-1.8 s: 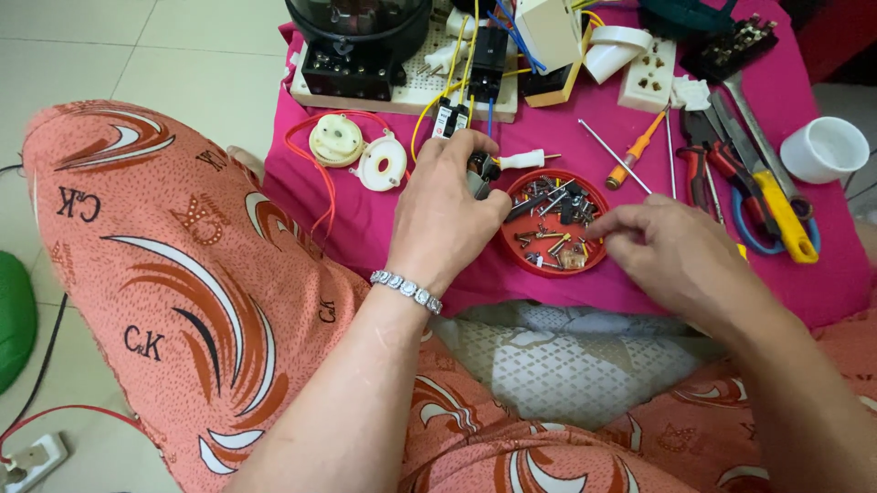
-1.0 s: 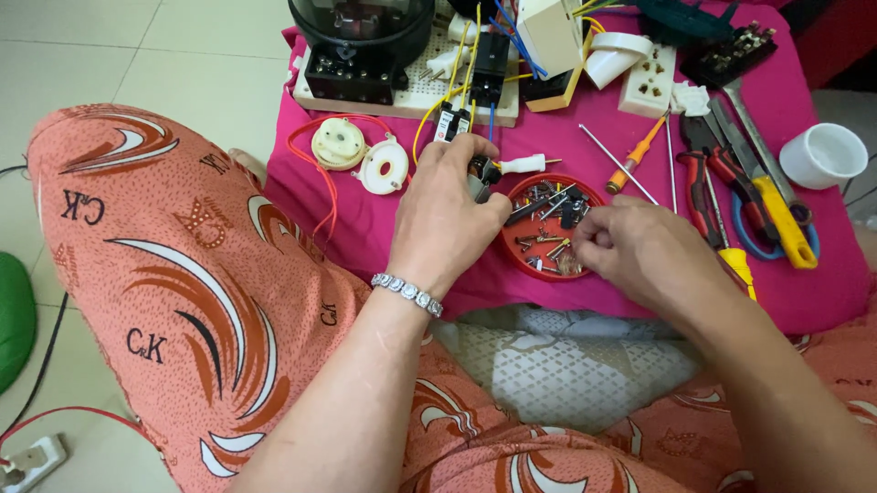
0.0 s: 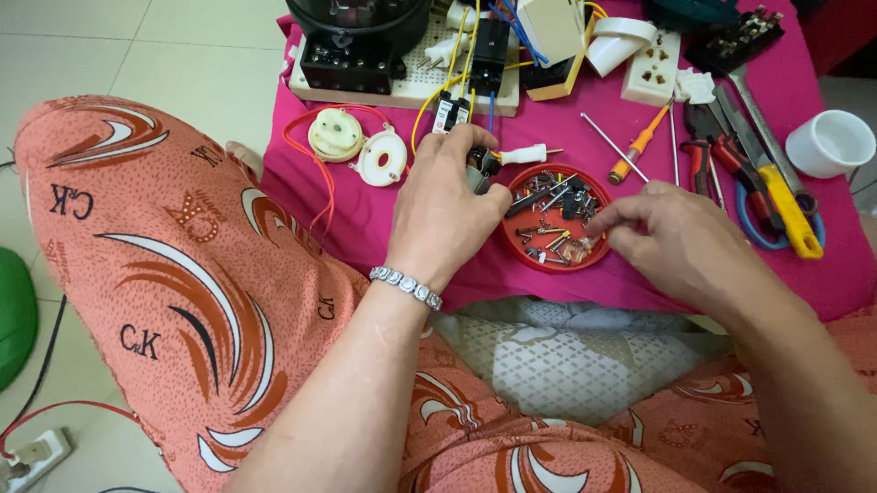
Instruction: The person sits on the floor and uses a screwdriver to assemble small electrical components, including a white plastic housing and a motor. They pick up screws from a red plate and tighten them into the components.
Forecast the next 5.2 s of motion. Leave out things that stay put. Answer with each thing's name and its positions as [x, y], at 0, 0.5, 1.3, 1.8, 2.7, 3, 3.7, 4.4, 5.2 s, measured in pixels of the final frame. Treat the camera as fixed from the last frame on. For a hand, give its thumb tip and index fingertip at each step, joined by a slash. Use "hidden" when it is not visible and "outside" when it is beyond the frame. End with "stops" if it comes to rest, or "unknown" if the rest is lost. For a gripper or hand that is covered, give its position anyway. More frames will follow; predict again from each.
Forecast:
small metal electric motor: [480, 170] [481, 169] [481, 171] [480, 168] [465, 180] [456, 176] [459, 192] stops
left hand: [495, 196]/[489, 148] [496, 195]/[490, 150] [493, 196]/[490, 148] [494, 194]/[490, 147] [444, 119]/[466, 135] [419, 122]/[444, 125] [452, 131]/[448, 151] [447, 134]/[468, 142] [448, 136]/[467, 144]
right hand: [617, 234]/[598, 233] [634, 224]/[608, 219] [619, 228]/[595, 229] [597, 236]/[590, 232] [577, 253]/[587, 250] [582, 248]/[590, 251] [568, 252]/[545, 243] [585, 246]/[565, 242] [575, 259]/[550, 255]

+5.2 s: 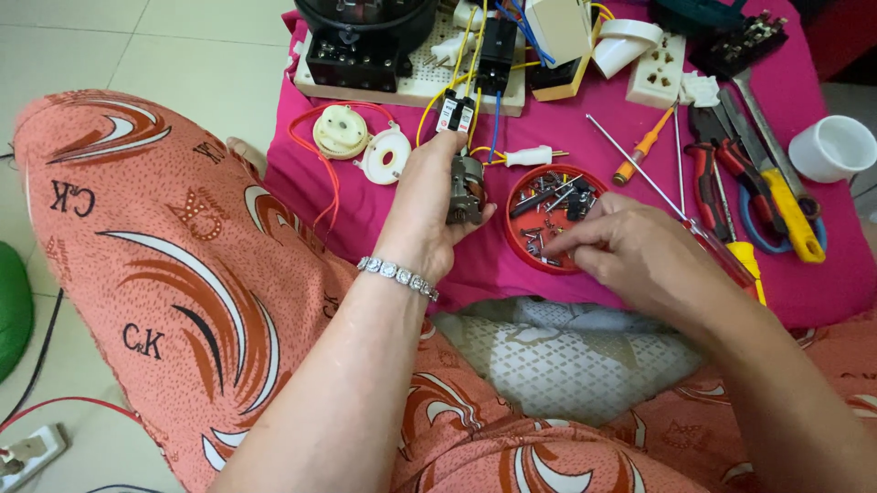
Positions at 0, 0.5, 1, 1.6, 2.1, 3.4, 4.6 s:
right hand: [579, 258]/[553, 254] [577, 254]/[551, 250] [584, 248]/[554, 226] [626, 233]/[603, 232] [610, 235]/[583, 240] [624, 238]/[599, 237] [609, 237]/[577, 228]

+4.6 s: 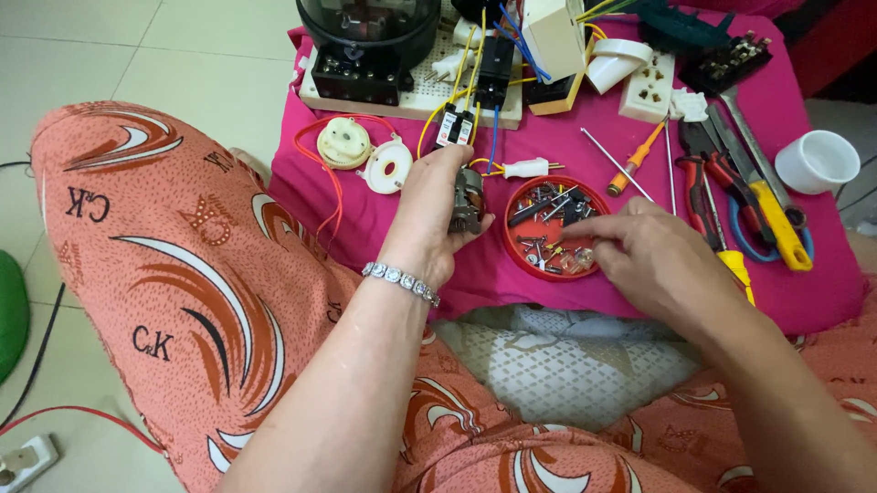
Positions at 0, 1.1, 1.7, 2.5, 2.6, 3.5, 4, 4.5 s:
right hand: [603, 245]/[572, 237] [601, 248]/[569, 237] [610, 247]/[591, 245] [589, 254]/[587, 250] [585, 256]/[591, 252] [612, 233]/[600, 230] [604, 243]/[577, 240] [573, 270]/[549, 266]

